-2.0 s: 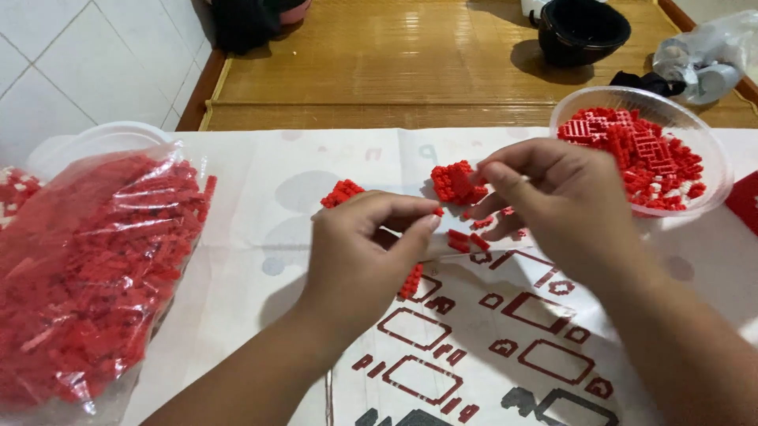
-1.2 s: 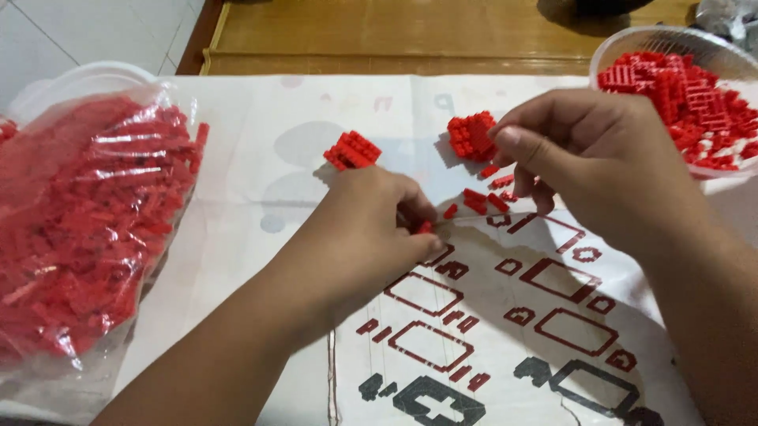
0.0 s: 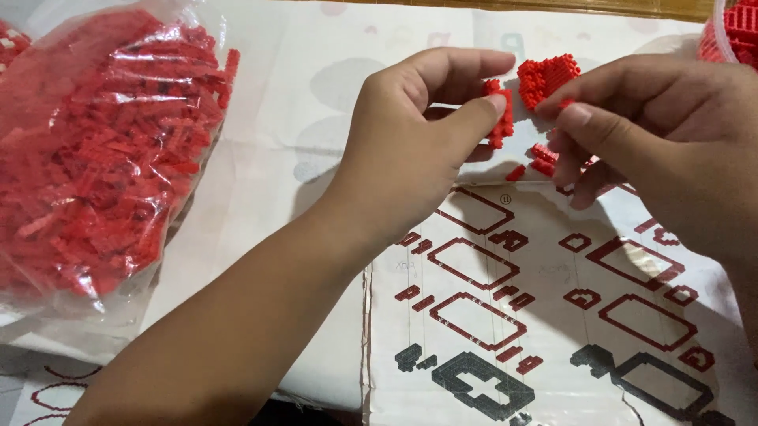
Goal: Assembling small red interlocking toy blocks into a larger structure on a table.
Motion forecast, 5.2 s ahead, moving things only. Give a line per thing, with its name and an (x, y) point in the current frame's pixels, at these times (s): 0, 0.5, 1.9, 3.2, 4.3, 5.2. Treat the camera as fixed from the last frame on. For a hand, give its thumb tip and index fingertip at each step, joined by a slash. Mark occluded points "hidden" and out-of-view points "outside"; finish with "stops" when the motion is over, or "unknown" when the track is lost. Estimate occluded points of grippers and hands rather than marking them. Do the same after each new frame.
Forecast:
flat red block assembly: (499, 114) (518, 114) (521, 127) (541, 120) (549, 125) (550, 119)
small red block piece: (566, 105) (573, 89) (544, 121) (557, 117) (566, 127) (568, 126)
left hand: (495, 109)/(513, 70) (507, 120)/(533, 72) (525, 119)/(535, 86) (537, 113)/(557, 67) (544, 115)/(556, 77) (554, 117)/(567, 77)
right hand: (572, 117)/(553, 115) (587, 103)/(556, 93) (546, 152)/(559, 90) (560, 150)/(578, 90) (571, 171)/(589, 100) (573, 166)/(591, 95)

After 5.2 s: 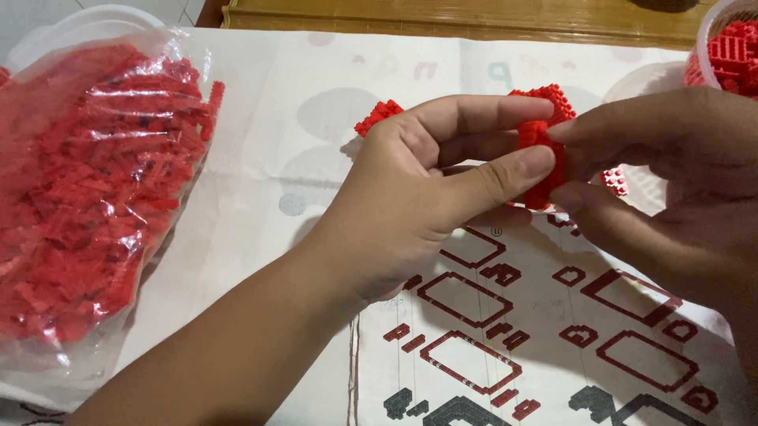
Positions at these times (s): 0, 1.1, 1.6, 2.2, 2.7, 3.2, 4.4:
flat red block assembly: (535, 163) (531, 154) (528, 151) (525, 155) (516, 138) (520, 127) (512, 137)
small red block piece: (555, 163) (576, 147) (575, 150) (570, 148) (607, 119) (574, 148) (537, 155)
left hand: (539, 164)/(551, 118) (520, 158)/(543, 102) (521, 165)/(540, 104) (515, 161)/(537, 103) (512, 139)/(527, 87) (513, 133)/(522, 76) (513, 147)/(514, 83)
right hand: (563, 203)/(576, 134) (586, 172)/(578, 111) (577, 179)/(572, 109) (572, 182)/(564, 114) (626, 144)/(608, 82) (597, 157)/(587, 122) (559, 170)/(558, 128)

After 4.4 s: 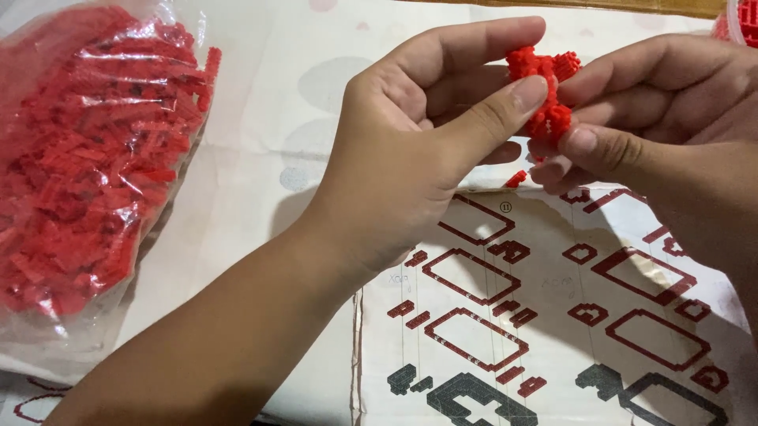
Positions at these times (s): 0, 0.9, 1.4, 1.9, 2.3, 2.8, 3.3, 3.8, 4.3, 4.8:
small red block piece: (553, 123) (566, 119) (568, 118) (567, 122) (565, 127) (592, 98) (599, 85) (607, 104) (605, 84) (600, 71)
right hand: (576, 138)/(577, 93) (592, 131)/(590, 91) (597, 129)/(592, 84) (590, 134)/(591, 91) (589, 136)/(591, 93) (615, 107)/(595, 51) (622, 90)/(598, 43) (636, 112)/(615, 73) (634, 86)/(607, 38) (629, 92)/(611, 41)

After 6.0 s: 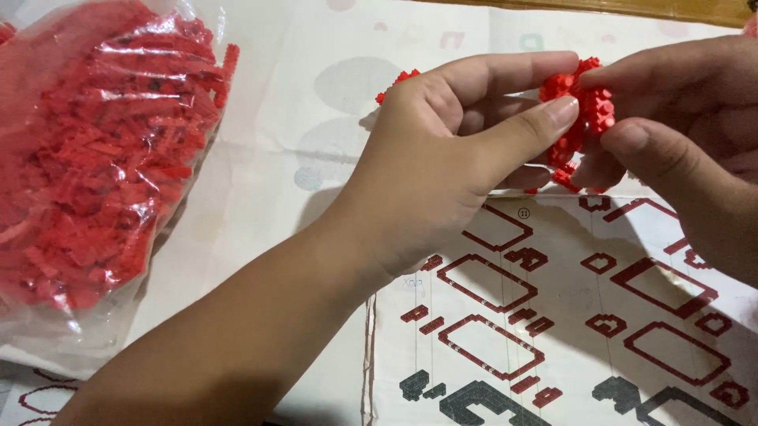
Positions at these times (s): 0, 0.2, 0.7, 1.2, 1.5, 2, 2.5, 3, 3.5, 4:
flat red block assembly: (563, 118) (560, 119) (557, 121) (556, 121) (554, 121) (548, 109) (545, 104) (552, 99) (556, 102) (559, 105)
small red block piece: (598, 111) (597, 110) (599, 111) (599, 108) (604, 109) (602, 116) (600, 125) (588, 131) (569, 138) (572, 148)
left hand: (561, 117)/(575, 69) (560, 120)/(574, 68) (561, 121)/(578, 73) (561, 122)/(576, 73) (560, 120)/(571, 66) (547, 107)/(558, 53) (545, 109)/(550, 51) (551, 108)/(557, 46) (560, 113)/(561, 49) (570, 145)/(566, 50)
right hand: (621, 131)/(607, 71) (620, 131)/(602, 69) (617, 129)/(594, 74) (622, 127)/(604, 68) (632, 118)/(604, 62) (628, 134)/(620, 60) (633, 143)/(633, 93) (617, 154)/(645, 108) (593, 162)/(644, 94) (592, 158)/(636, 89)

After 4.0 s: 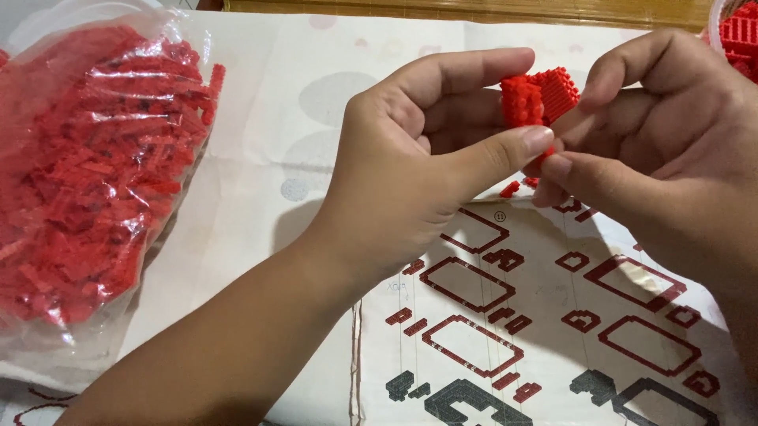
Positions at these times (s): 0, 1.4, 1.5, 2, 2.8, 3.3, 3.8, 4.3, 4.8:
flat red block assembly: (523, 116) (531, 138) (538, 146) (532, 112) (466, 106) (484, 116) (485, 117) (473, 95) (445, 95)
small red block piece: (545, 154) (578, 156) (583, 162) hidden hidden hidden hidden hidden hidden
large red block structure: (554, 93) (554, 93) (554, 93) (554, 93) (554, 93) (558, 85) (557, 87) (539, 98) (520, 104)
left hand: (534, 154)/(528, 64) (536, 175)/(544, 101) (534, 178)/(548, 103) (528, 131)/(525, 50) (456, 102)/(455, 50) (476, 115)/(486, 66) (478, 113)/(488, 64) (465, 88)/(467, 37) (360, 60)/(385, 42)
right hand: (564, 163)/(600, 97) (554, 172)/(604, 125) (551, 168)/(604, 125) (535, 185)/(575, 109) (545, 156)/(544, 146) (564, 167)/(557, 138) (567, 129)/(574, 84) (553, 139)/(557, 104) (532, 144)/(536, 121)

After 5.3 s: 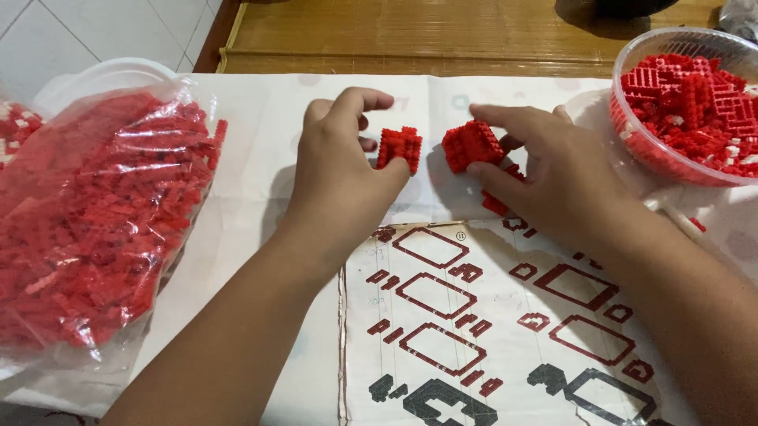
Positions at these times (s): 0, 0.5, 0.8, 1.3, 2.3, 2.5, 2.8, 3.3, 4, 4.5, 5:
flat red block assembly: (390, 137) (373, 136) (371, 125) (376, 124) (374, 132) (371, 136) (368, 135) (358, 130) (449, 172) (459, 161) (476, 173)
large red block structure: (473, 146) (476, 151) (503, 116) (501, 118) (492, 133) (475, 120) (449, 140) (459, 131) (447, 139) stops
chunky red block structure: (399, 150) (422, 148) (435, 126) (443, 125) (435, 138) (424, 142) (414, 143) (402, 136) (383, 130) stops
left hand: (394, 167)/(388, 108) (428, 173)/(416, 114) (437, 158)/(415, 92) (451, 164)/(422, 89) (444, 142)/(419, 108) (435, 134)/(416, 116) (428, 139)/(410, 116) (400, 135)/(390, 114) (464, 199)/(462, 121) (457, 189)/(468, 127) (470, 194)/(476, 135)
right hand: (481, 178)/(478, 115) (490, 172)/(479, 140) (516, 152)/(531, 78) (516, 157)/(532, 78) (514, 136)/(517, 110) (505, 133)/(487, 100) (465, 161)/(462, 132) (478, 156)/(482, 156) (507, 197)/(501, 178) (492, 204)/(494, 137) (503, 191)/(495, 164)

